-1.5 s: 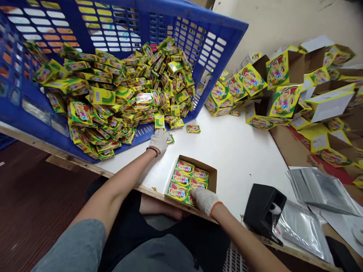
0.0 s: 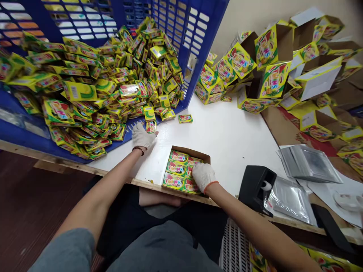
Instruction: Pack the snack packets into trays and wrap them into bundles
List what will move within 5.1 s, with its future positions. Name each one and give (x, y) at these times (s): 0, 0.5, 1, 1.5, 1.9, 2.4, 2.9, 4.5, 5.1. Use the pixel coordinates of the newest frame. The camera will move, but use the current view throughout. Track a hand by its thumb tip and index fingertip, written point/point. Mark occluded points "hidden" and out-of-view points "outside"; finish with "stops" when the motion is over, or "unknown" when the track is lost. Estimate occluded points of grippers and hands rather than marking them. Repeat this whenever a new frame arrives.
yellow-green snack packet: (151, 127) (162, 138) (185, 140) (204, 160) (199, 158) (194, 158) hidden (197, 161) (197, 161)
yellow-green snack packet: (185, 119) (185, 119) (185, 119) (185, 119) (185, 119) (185, 119) (185, 119) (210, 137) (175, 182)
yellow-green snack packet: (168, 115) (168, 115) (168, 115) (168, 115) (168, 115) (168, 115) (168, 115) (171, 142) (167, 162)
left hand: (155, 131)/(142, 124) (160, 140)/(151, 138) (177, 147)/(179, 133) (187, 161)/(189, 163) (189, 159)/(188, 160) (185, 167)/(184, 166) (203, 177)/(207, 162) (170, 144)/(169, 142) (164, 162)/(165, 164)
right hand: (198, 171)/(195, 170) (190, 159)/(187, 157) (202, 149)/(200, 139) (209, 158)/(208, 157) (207, 156)/(204, 153) (204, 157)/(200, 157) (209, 156)/(205, 157) (212, 149)/(212, 143) (183, 182)/(179, 185)

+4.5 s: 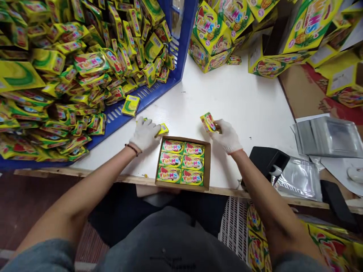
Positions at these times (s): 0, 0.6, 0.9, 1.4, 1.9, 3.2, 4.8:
yellow-green snack packet: (208, 122) (169, 179) (168, 178) (168, 178) (168, 178) (168, 178) hidden
yellow-green snack packet: (162, 130) (156, 161) (165, 159) (170, 160) hidden (166, 160) hidden
yellow-green snack packet: hidden (121, 155) (121, 155) (130, 148) (174, 156) (165, 146) hidden
yellow-green snack packet: (131, 105) (131, 105) (131, 105) (131, 105) (131, 105) (135, 117) (177, 164)
left hand: (160, 135)/(159, 131) (151, 163)/(153, 163) (157, 163)/(162, 153) (128, 154)/(129, 141) (170, 161)/(167, 141) (134, 118)/(139, 121) (164, 151)/(179, 153)
right hand: (211, 136)/(211, 128) (178, 177)/(174, 181) (178, 164)/(174, 155) (178, 162)/(175, 153) (170, 160)/(168, 152) (173, 149)/(168, 141) (185, 151)/(178, 143)

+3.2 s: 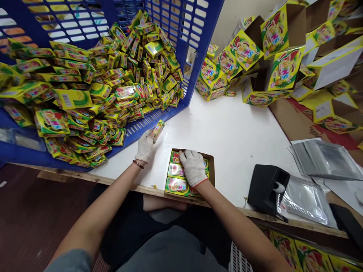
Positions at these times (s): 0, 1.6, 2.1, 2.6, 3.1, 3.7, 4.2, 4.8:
yellow-green snack packet: (157, 130) (190, 159) (210, 158) (197, 180) (197, 183) (195, 172) (197, 170) (198, 174)
left hand: (154, 132)/(156, 135) (180, 157)/(192, 160) (194, 178)/(194, 173) (189, 175)/(185, 172) (187, 179)/(185, 179) (195, 169)/(195, 156) (191, 177)/(193, 178) (187, 181)/(189, 174)
right hand: (183, 160)/(179, 153) (197, 157)/(190, 152) (215, 160)/(215, 144) (201, 172)/(197, 170) (192, 164)/(187, 159) (198, 165)/(195, 153) (201, 170)/(194, 166) (201, 172)/(197, 165)

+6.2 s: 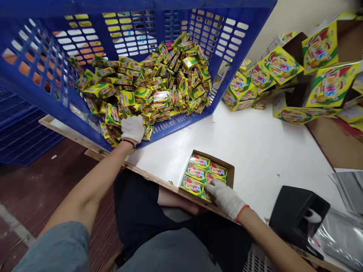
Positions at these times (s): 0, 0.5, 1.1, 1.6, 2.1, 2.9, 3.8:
yellow-green snack packet: hidden hidden hidden (151, 122) (215, 159) (216, 169) hidden
yellow-green snack packet: hidden hidden hidden hidden (158, 136) (153, 135) (222, 156)
right hand: (214, 196)/(206, 191) (214, 191)/(211, 183) (216, 195)/(210, 186) (217, 195)/(209, 186) (223, 167)/(219, 164) (216, 180)/(215, 178) (238, 171)/(231, 164)

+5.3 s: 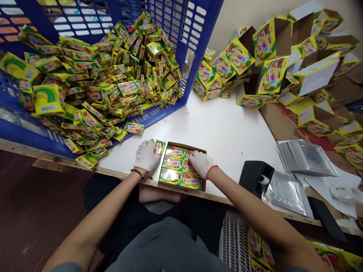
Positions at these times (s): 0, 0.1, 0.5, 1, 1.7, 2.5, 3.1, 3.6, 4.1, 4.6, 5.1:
yellow-green snack packet: (159, 148) (160, 148) (178, 165) (173, 173) (168, 178) (168, 178) (168, 178) hidden hidden hidden hidden
yellow-green snack packet: (134, 128) (134, 128) (134, 128) (139, 130) (177, 158) (171, 148) (184, 152) (170, 154) (168, 154) (174, 151) (174, 151)
yellow-green snack packet: hidden hidden hidden hidden hidden hidden hidden hidden hidden (150, 141) (200, 175)
left hand: (159, 154)/(155, 144) (159, 155)/(155, 145) (166, 176)/(175, 165) (143, 129)/(140, 127) (143, 149)/(146, 143) (172, 149)/(171, 145) (166, 149)/(169, 140) (169, 160)/(167, 147) (107, 124)/(110, 128) (151, 137)/(153, 125) (178, 183)/(182, 177)
right hand: (196, 162)/(193, 159) (196, 162)/(192, 159) (183, 166)/(178, 154) (173, 178)/(171, 174) (180, 156)/(176, 156) (178, 148)/(176, 145) (188, 148)/(191, 145) (174, 154)/(173, 151) (170, 155)/(169, 152) (182, 146)/(179, 147) (201, 169)/(189, 164)

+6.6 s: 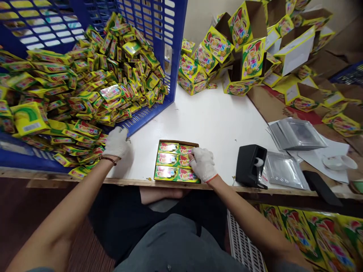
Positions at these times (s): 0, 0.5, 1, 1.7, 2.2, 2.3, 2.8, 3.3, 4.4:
yellow-green snack packet: (111, 94) (110, 93) (181, 143) (176, 149) (167, 149) (167, 149) hidden hidden hidden
yellow-green snack packet: hidden hidden (128, 109) (128, 109) (132, 107) (132, 106) (164, 160) (162, 177) (165, 176)
yellow-green snack packet: hidden hidden hidden hidden hidden hidden (103, 143) hidden (142, 147)
left hand: (131, 140)/(131, 136) (113, 106)/(113, 106) (171, 146)/(177, 146) (173, 151)/(173, 144) unknown
right hand: (192, 156)/(193, 157) (183, 161)/(182, 159) (192, 140)/(186, 138) (183, 148)/(183, 147) (184, 151)/(181, 148) (185, 151)/(181, 147) (175, 160)/(169, 155) (161, 176)/(160, 171) (164, 161)/(161, 161)

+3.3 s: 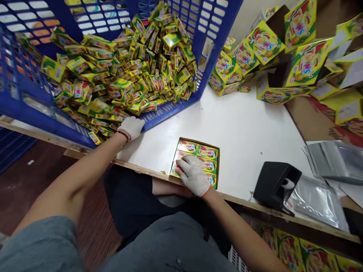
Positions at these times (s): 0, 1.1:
left hand: (143, 128)/(142, 126) (160, 142)/(161, 134)
right hand: (177, 169)/(176, 164) (181, 155)/(178, 155)

